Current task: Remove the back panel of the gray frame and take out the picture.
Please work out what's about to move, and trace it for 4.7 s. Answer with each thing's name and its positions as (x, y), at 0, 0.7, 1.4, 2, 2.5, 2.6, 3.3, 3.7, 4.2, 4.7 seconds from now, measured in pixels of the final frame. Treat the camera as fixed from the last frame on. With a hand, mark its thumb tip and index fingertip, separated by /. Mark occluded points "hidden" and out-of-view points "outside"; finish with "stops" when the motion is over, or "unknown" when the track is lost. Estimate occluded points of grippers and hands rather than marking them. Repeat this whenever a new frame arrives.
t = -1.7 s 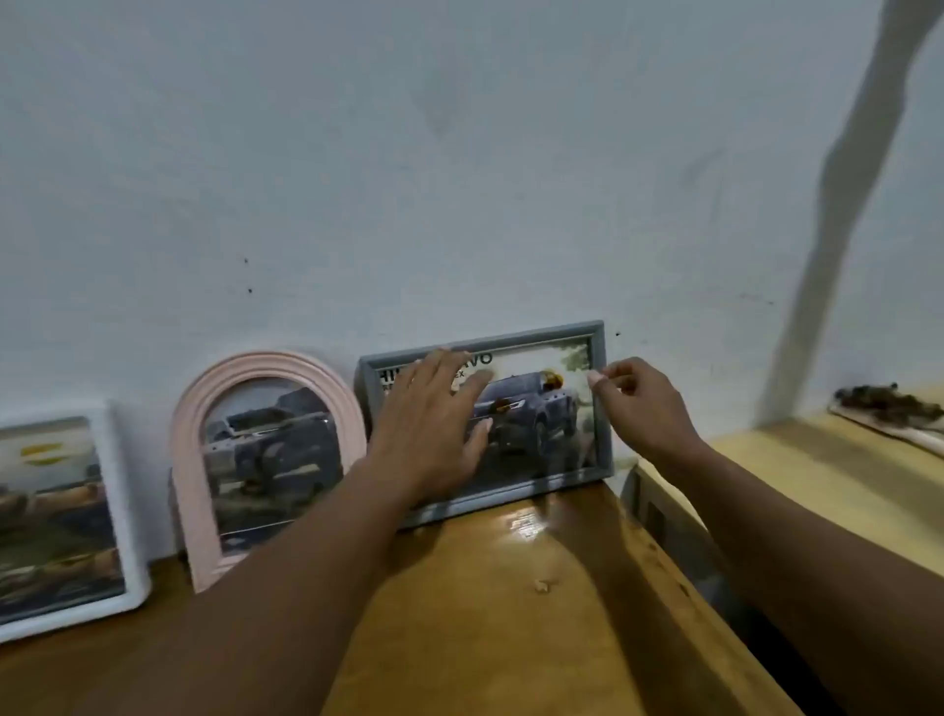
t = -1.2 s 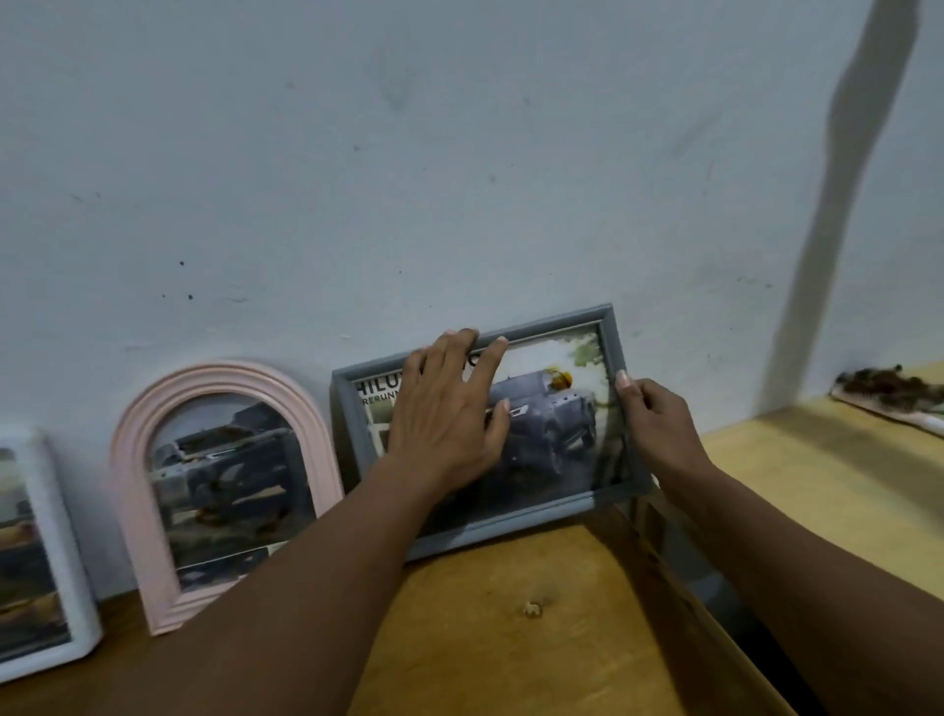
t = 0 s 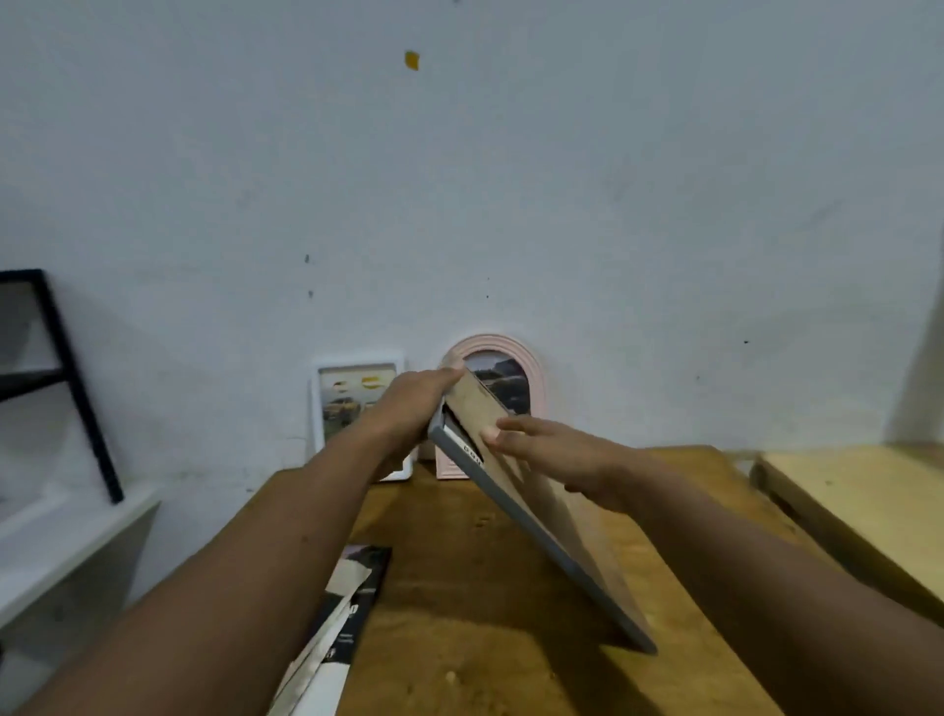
gray picture frame: (538, 520) (530, 557) (521, 549) (534, 542) (530, 537) (531, 536) (548, 548) stops
brown cardboard back panel: (549, 502) (550, 544) (550, 540) (562, 531) (545, 486) (541, 464) (525, 465) (527, 558) (555, 675) (566, 710)
left hand: (468, 360)/(466, 389) (422, 483)/(428, 496) (395, 474)/(422, 502) (393, 467)/(411, 483) (424, 468)/(422, 485) (428, 470)/(427, 487) (409, 448)/(387, 409) (398, 546)/(395, 495) (444, 675)/(430, 658) (479, 569)/(457, 529)
right hand: (483, 425)/(492, 425) (424, 586)/(472, 533) (420, 555)/(453, 552) (437, 541)/(438, 528) (463, 486)/(464, 482) (479, 455)/(479, 453) (566, 446)/(589, 425) (617, 574)/(628, 533) (656, 715)/(671, 671) (637, 553)/(656, 534)

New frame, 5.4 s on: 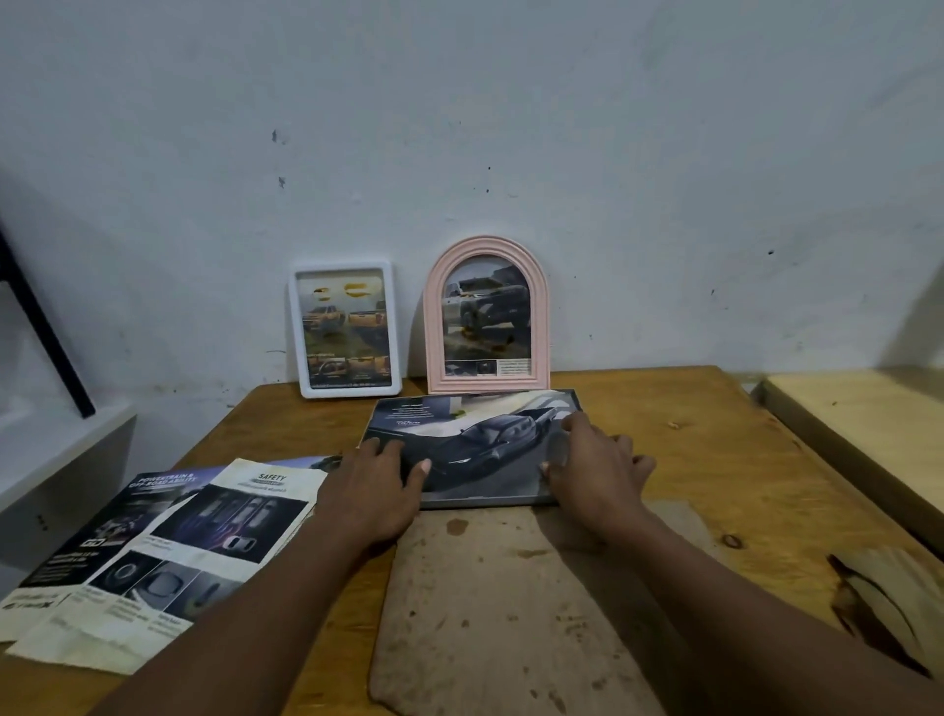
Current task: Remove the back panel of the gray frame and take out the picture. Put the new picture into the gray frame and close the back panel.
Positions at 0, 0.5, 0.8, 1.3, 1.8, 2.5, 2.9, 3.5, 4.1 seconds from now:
double cab truck picture: (479, 446) (607, 396) (707, 435) (705, 444) (716, 436) stops
purple car brochure picture with car interior on reverse: (111, 534) (111, 534) (111, 534) (111, 534) (111, 534) (155, 538) (291, 410) (479, 444) (480, 445)
left hand: (426, 459)/(405, 446) (558, 442)/(546, 411) (694, 474)/(664, 465) (650, 445)/(633, 440) (333, 468)/(322, 446) (270, 529)/(230, 486) (275, 509)/(232, 464) (430, 447)/(418, 454) (413, 448)/(404, 434)
right hand: (545, 458)/(562, 423) (702, 369)/(695, 333) (818, 424)/(820, 394) (669, 430)/(675, 405) (365, 455)/(364, 424) (297, 478)/(291, 438) (370, 349)/(360, 316) (549, 403)/(546, 387) (529, 426)/(535, 419)

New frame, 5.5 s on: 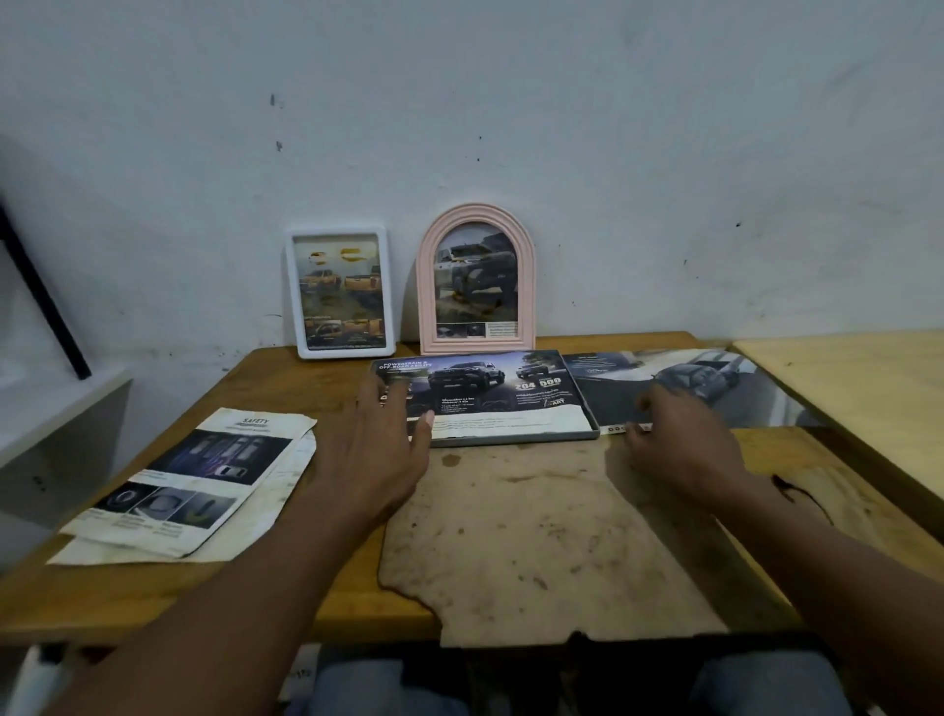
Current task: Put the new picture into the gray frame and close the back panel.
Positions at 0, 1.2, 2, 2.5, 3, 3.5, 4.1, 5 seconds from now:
gray picture frame: (479, 400) (479, 400) (479, 400) (479, 400) (479, 400) (479, 400) (479, 400) (584, 342)
brown cardboard back panel: (568, 534) (469, 368) (481, 426) (479, 431) (485, 440) (486, 441) (487, 434) (582, 362)
left hand: (430, 409)/(405, 379) (422, 352)/(405, 326) (431, 395)/(414, 370) (443, 373)/(424, 349) (447, 378)/(432, 360) (442, 376)/(424, 366) (456, 383)/(431, 361) (517, 353)/(499, 346)
right hand: (625, 421)/(637, 407) (519, 334)/(521, 327) (520, 384)/(536, 362) (509, 369)/(524, 362) (508, 367)/(523, 355) (511, 368)/(523, 371) (520, 375)/(533, 359) (663, 230)/(655, 241)

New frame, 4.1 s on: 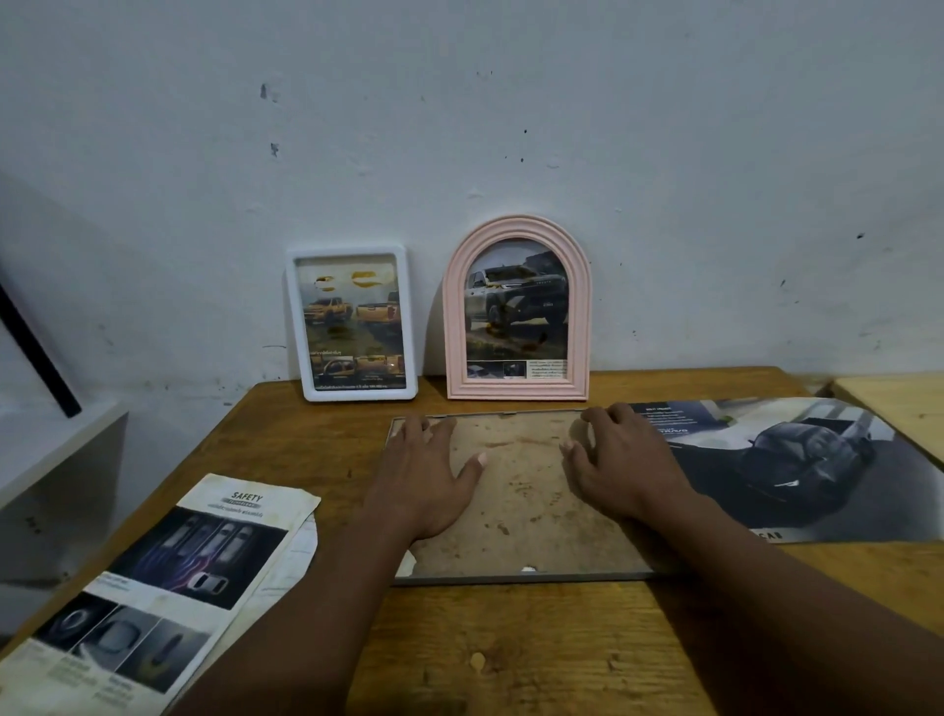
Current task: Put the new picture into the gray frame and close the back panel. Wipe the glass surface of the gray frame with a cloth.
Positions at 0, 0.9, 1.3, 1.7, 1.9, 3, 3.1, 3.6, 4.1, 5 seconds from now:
gray picture frame: (519, 495) (674, 435) (665, 406) (532, 481) (507, 502) (509, 533) (509, 533) (509, 533) (525, 522) (533, 529)
brown cardboard back panel: (519, 492) (661, 424) hidden hidden hidden hidden hidden hidden hidden hidden
purple car brochure picture with car interior on reverse: hidden hidden hidden (527, 479) (507, 509) (522, 542) stops
tan cloth: hidden outside outside hidden hidden outside outside (423, 434) (400, 493) (453, 520)
left hand: (483, 450)/(452, 413) (568, 428)/(540, 407) (607, 7)/(575, 32) (447, 329)/(433, 287) (423, 436)/(404, 401) (810, 611)/(759, 528) (776, 577)/(732, 494) (379, 467)/(366, 420) (383, 475)/(358, 419) (387, 466)/(366, 434)
right hand: (566, 440)/(580, 414) (798, 270)/(780, 283) (677, 88)/(645, 106) (580, 426)/(599, 401) (598, 493)/(617, 460) outside/(924, 603) (896, 598)/(862, 557) (439, 432)/(423, 420) (422, 499)/(399, 459) (473, 512)/(481, 474)

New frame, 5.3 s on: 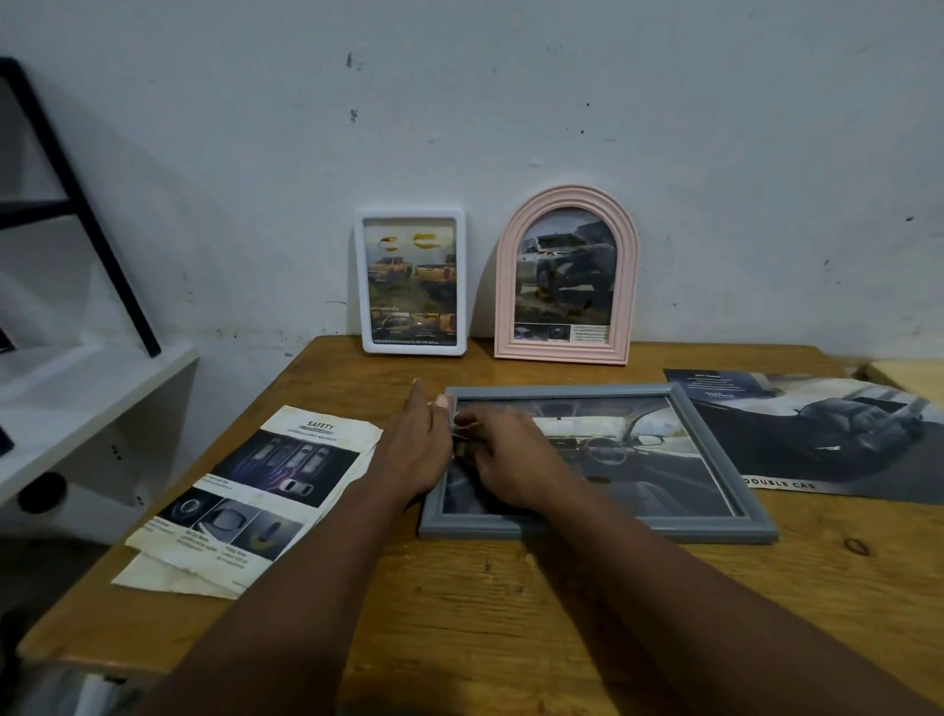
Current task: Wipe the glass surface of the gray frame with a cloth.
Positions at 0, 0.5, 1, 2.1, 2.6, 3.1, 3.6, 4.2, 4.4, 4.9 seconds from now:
tan cloth: (468, 440) (673, 451) (470, 496) (596, 464) (684, 473) (725, 378) (720, 441) (577, 537) (551, 561) (483, 533)
left hand: (443, 396)/(418, 376) (466, 403)/(439, 377) (456, 393)/(450, 398) (470, 418)/(456, 391) (470, 417)/(453, 399) (641, 453)/(616, 403) (636, 442)/(600, 397) (568, 385)/(583, 392) (532, 403)/(548, 400) (484, 511)/(474, 458)
right hand: (469, 455)/(455, 414) (671, 457)/(662, 431) (477, 483)/(465, 444) (607, 452)/(581, 443) (700, 476)/(672, 470) (723, 358)/(714, 358) (722, 451)/(692, 434) (559, 527)/(537, 506) (621, 445)/(602, 424) (586, 479)/(586, 430)

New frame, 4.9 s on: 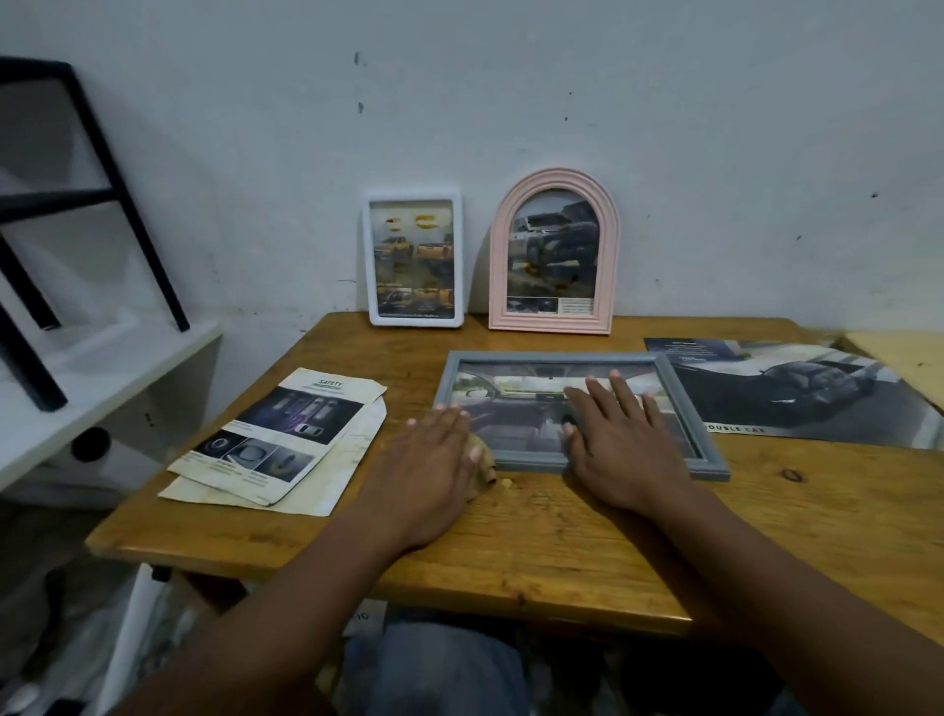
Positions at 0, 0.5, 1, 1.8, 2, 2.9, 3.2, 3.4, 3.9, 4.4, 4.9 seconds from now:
gray picture frame: (572, 412) (565, 407) (568, 414) (561, 422) (563, 418) (557, 397) (613, 272) (718, 229) (767, 233) (736, 245) (746, 237)
purple car brochure picture with car interior on reverse: (568, 412) (568, 412) (568, 412) (568, 412) (568, 412) (558, 397) (613, 272) (718, 233) (768, 233) (736, 244) (746, 237)
tan cloth: (475, 462) (497, 394) (465, 390) (650, 376) (702, 374) (779, 503) (779, 503) (779, 503) hidden hidden hidden
left hand: (476, 446)/(470, 406) (491, 371)/(479, 351) (434, 352)/(413, 326) (487, 374)/(472, 338) (493, 363)/(475, 333) (471, 353)/(445, 338) (515, 277)/(464, 227) (634, 234)/(579, 189) (717, 237)/(678, 221) (702, 262)/(671, 234) (703, 246)/(667, 212)
right hand: (567, 422)/(569, 384) (563, 421)/(557, 384) (454, 387)/(432, 355) (665, 375)/(646, 365) (712, 365)/(694, 364) (648, 371)/(674, 363) (736, 267)/(770, 232) (831, 271)/(872, 221) (857, 264)/(882, 226) (803, 279)/(826, 252) (793, 261)/(807, 235)

